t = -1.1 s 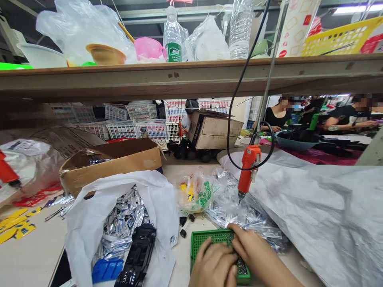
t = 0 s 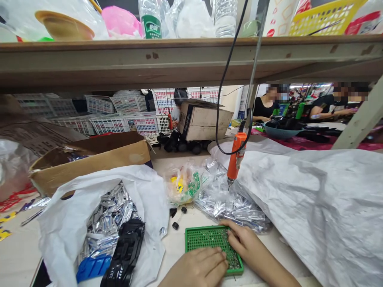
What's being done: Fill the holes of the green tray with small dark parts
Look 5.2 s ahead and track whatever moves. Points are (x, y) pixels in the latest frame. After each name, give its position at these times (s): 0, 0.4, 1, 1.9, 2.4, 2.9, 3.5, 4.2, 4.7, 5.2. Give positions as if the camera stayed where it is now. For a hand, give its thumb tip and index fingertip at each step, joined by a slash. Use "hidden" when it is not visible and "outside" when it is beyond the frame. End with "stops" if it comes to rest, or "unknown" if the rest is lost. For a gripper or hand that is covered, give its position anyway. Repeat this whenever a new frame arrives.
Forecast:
green perforated tray: (213, 249) (213, 251) (209, 249) (212, 246) (200, 250) (201, 255) (198, 234) (196, 236) (201, 245) (200, 243)
left hand: (223, 275)/(229, 264) (200, 284)/(204, 246) (198, 286)/(187, 226) (208, 272)/(186, 227) (185, 286)/(179, 226) (189, 280)/(181, 219) (190, 277)/(180, 219) (181, 273)/(177, 222) (178, 270)/(173, 229) (184, 273)/(174, 227)
right hand: (227, 233)/(216, 228) (231, 237)/(221, 235) (207, 265)/(191, 255) (226, 228)/(223, 210) (222, 250)/(216, 232) (223, 243)/(215, 233) (224, 242)/(217, 236) (221, 240)/(214, 227) (184, 279)/(181, 255) outside/(179, 257)

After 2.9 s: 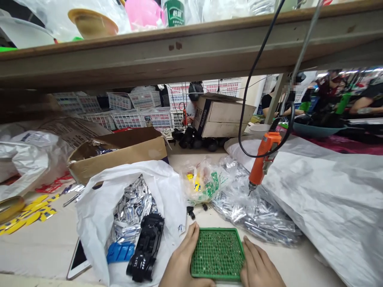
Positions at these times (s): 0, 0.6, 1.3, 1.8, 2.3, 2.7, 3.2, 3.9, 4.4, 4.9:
green perforated tray: (218, 254) (214, 232) (212, 234) (219, 244) (218, 242) (217, 244) (215, 244) (219, 245) (217, 246) (221, 235)
left hand: (205, 275)/(197, 215) (206, 272)/(197, 215) (198, 267)/(193, 218) (194, 263)/(191, 225) (200, 267)/(192, 223) (203, 273)/(193, 224) (201, 277)/(191, 222) (199, 275)/(193, 223) (201, 280)/(193, 223) (212, 270)/(191, 215)
right hand: (241, 245)/(232, 233) (243, 245)/(235, 237) (241, 242)/(232, 228) (202, 275)/(198, 251) (209, 286)/(196, 253) (212, 283)/(200, 241) (211, 268)/(198, 243) outside/(193, 262) (236, 252)/(222, 229) (234, 221)/(226, 199)

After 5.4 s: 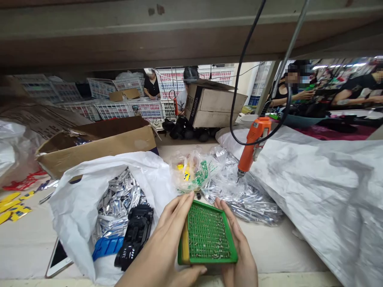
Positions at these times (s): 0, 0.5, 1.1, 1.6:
green perforated tray: (209, 233) (210, 232) (213, 225) (205, 231)
left hand: (190, 256)/(193, 193) (192, 255)/(198, 193) (195, 247)/(202, 192) (190, 251)/(182, 202)
right hand: (235, 221)/(222, 200) (241, 220)/(226, 202) (240, 212)/(228, 196) (225, 214)/(215, 199)

